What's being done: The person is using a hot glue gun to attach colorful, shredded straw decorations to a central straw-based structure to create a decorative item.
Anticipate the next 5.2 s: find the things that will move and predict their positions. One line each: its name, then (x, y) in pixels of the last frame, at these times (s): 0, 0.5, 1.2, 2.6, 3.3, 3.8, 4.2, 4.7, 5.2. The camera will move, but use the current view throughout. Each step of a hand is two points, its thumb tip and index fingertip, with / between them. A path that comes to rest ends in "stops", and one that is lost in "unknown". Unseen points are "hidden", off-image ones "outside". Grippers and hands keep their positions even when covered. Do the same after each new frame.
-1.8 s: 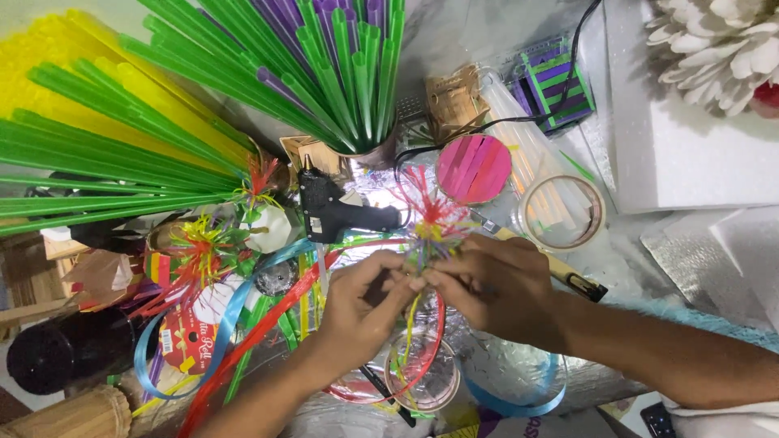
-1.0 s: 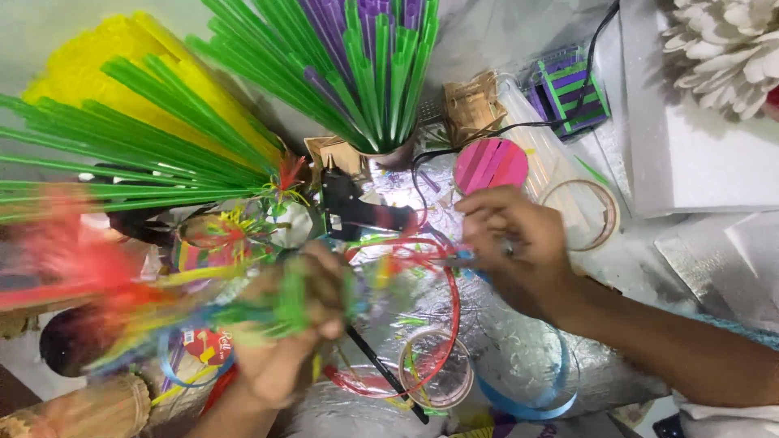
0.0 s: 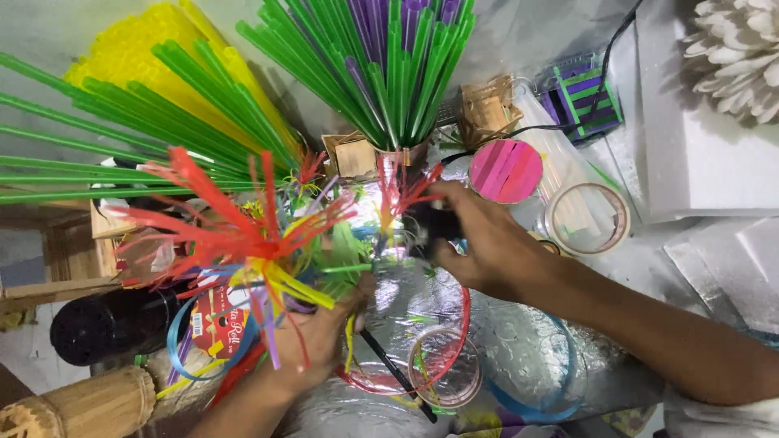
shredded straw flower sprig with green leaves: (310, 249) (346, 200) (393, 199) (392, 199) (387, 201) (389, 200) (389, 200) (277, 227) (257, 247)
black hot glue gun: (436, 225) (533, 263) (499, 261) (492, 260) (508, 263) (496, 257) (493, 255) (504, 259) (411, 237)
left hand: (325, 278)/(344, 283) (363, 253)/(361, 249) (403, 258)/(396, 245) (403, 258)/(392, 243) (401, 254)/(390, 249) (401, 258)/(389, 244) (401, 258)/(389, 245) (343, 279)/(337, 265) (311, 289)/(316, 270)
right hand: (431, 247)/(425, 200) (483, 253)/(483, 241) (465, 269)/(463, 259) (464, 265)/(469, 266) (467, 275)/(470, 264) (465, 274)/(463, 261) (464, 273)/(469, 267) (468, 277)/(465, 257) (402, 262)/(384, 214)

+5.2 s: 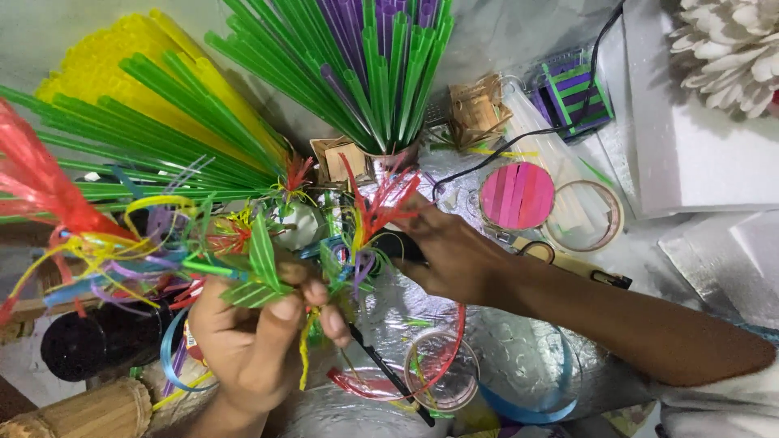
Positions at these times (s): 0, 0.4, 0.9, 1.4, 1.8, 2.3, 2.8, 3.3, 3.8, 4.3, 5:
shredded straw flower sprig with green leaves: (237, 262) (271, 241) (348, 228) (385, 227) (387, 226) (387, 227) (387, 228) (389, 230) (378, 223) (401, 230) (394, 237)
black hot glue gun: (396, 246) (343, 205) (373, 205) stops
left hand: (294, 303)/(300, 283) (319, 289)/(321, 280) (374, 273)/(378, 269) (392, 268)/(398, 272) (396, 265)/(402, 270) (396, 266)/(403, 265) (396, 264)/(396, 268) (396, 267)/(386, 263) (394, 258)/(379, 260) (409, 261)/(405, 244) (412, 276)/(400, 265)
right hand: (393, 267)/(373, 219) (410, 248)/(369, 205) (414, 272)/(406, 263) (441, 288)/(424, 255) (429, 278)/(412, 249) (432, 274)/(408, 252) (433, 272)/(410, 250) (433, 271)/(412, 256) (428, 271)/(404, 245) (435, 242)/(439, 236) (429, 253)/(435, 248)

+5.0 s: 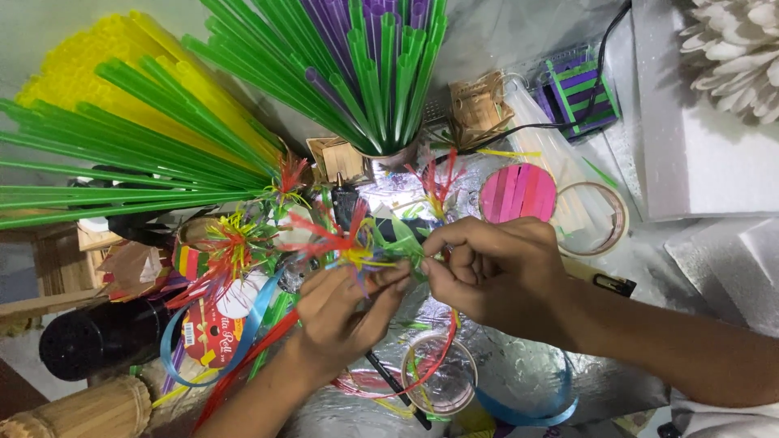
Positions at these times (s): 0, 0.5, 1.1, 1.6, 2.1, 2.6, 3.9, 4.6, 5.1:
left hand: (407, 282)/(393, 272) (401, 282)/(379, 291) (396, 283)/(364, 278) (392, 273)/(359, 262) (399, 281)/(359, 262) (399, 277)/(383, 269) (396, 275)/(385, 263) (378, 276)/(375, 263) (383, 271)/(380, 285)
right hand: (423, 260)/(429, 256) (422, 272)/(426, 264) (418, 280)/(421, 276) (420, 279)/(422, 271) (416, 281)/(422, 274) (421, 277)/(422, 269) (422, 277)/(424, 268) (421, 271)/(425, 260) (420, 273)/(419, 260)

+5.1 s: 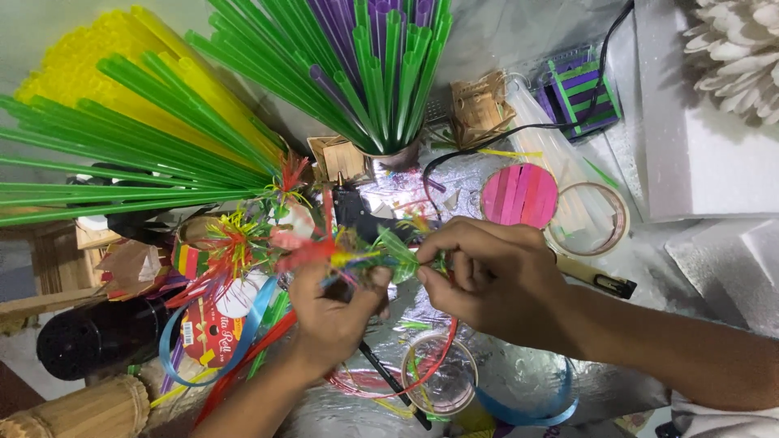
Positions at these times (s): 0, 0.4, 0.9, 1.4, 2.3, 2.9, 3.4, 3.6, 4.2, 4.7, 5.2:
shredded straw flower sprig with green leaves: (377, 253) (378, 256) (370, 255) (363, 257) (374, 255) (410, 269) (390, 256) (396, 265) (404, 275) (383, 253) (397, 261)
left hand: (384, 270)/(381, 285) (388, 274)/(386, 280) (375, 269)/(377, 285) (355, 269)/(342, 260) (369, 269)/(361, 236) (441, 300)/(434, 268) (418, 288)/(429, 285) (429, 296)/(438, 290) (441, 305)/(443, 292) (414, 290)/(420, 275) (415, 293)/(413, 290)
right hand: (422, 273)/(421, 260) (424, 272)/(422, 267) (417, 274)/(415, 260) (475, 241)/(486, 236) (439, 300)/(427, 280) (450, 312)/(447, 316) (467, 293)/(459, 284) (474, 304)/(476, 287) (501, 281)/(492, 273) (484, 265)/(484, 268) (465, 298)/(464, 306)

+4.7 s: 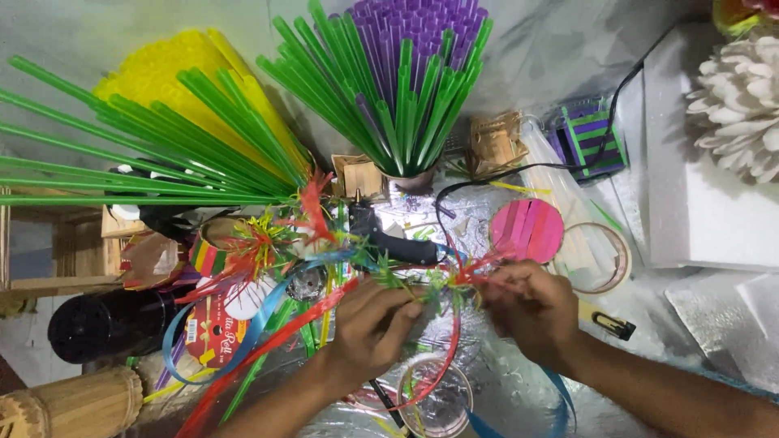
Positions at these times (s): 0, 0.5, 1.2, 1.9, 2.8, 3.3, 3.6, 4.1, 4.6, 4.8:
shredded straw flower sprig with green leaves: (392, 270) (404, 279) (470, 287) (472, 279) (493, 257) (505, 238) (510, 241) (507, 231) (534, 259) (576, 264)
white pot with straw flowers: (280, 241) (280, 241) (280, 241) (284, 240) (314, 292) (404, 303) (398, 300) (371, 306) (401, 289) (403, 304)
left hand: (419, 308)/(425, 294) (419, 311)/(417, 308) (445, 323)/(436, 321) (340, 288)/(319, 240) (354, 319)/(341, 289) (412, 337)/(424, 311) (415, 334)/(423, 295) (412, 339)/(402, 293) (417, 342)/(398, 305) (413, 344)/(412, 293)
right hand: (487, 291)/(487, 294) (466, 322)/(465, 329) (455, 327)/(456, 310) (468, 316)/(478, 304) (489, 290)/(476, 283) (495, 279)/(484, 276) (495, 276)/(481, 273) (504, 273)/(487, 266) (519, 310)/(510, 303) (502, 287)/(506, 281)

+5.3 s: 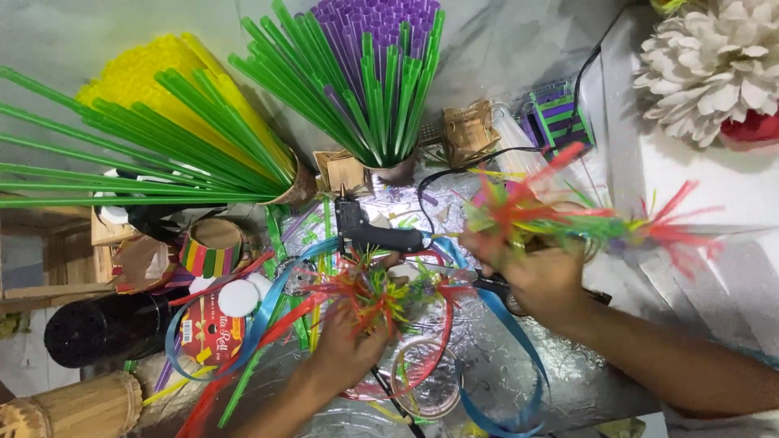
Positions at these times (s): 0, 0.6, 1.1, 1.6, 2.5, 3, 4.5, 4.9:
shredded straw flower sprig with green leaves: (560, 224) (525, 270) (488, 276) (392, 263) (367, 250) (378, 257) (356, 255) (353, 252)
white pot with straw flowers: (387, 292) (396, 298) (403, 280) (414, 282) (408, 284) (405, 289) stops
left hand: (401, 318)/(409, 295) (401, 309)/(410, 286) (398, 284)/(423, 276) (397, 292)/(416, 277) (398, 274)/(421, 265) (386, 286)/(391, 273) (387, 292)/(412, 292) (393, 288)/(410, 293)
right hand: (520, 232)/(497, 210) (451, 255)/(465, 253) (440, 273)/(449, 260) (418, 272)/(423, 269) (410, 283)/(423, 273) (408, 289)/(415, 282) (414, 272)/(407, 251) (408, 276)/(404, 251)

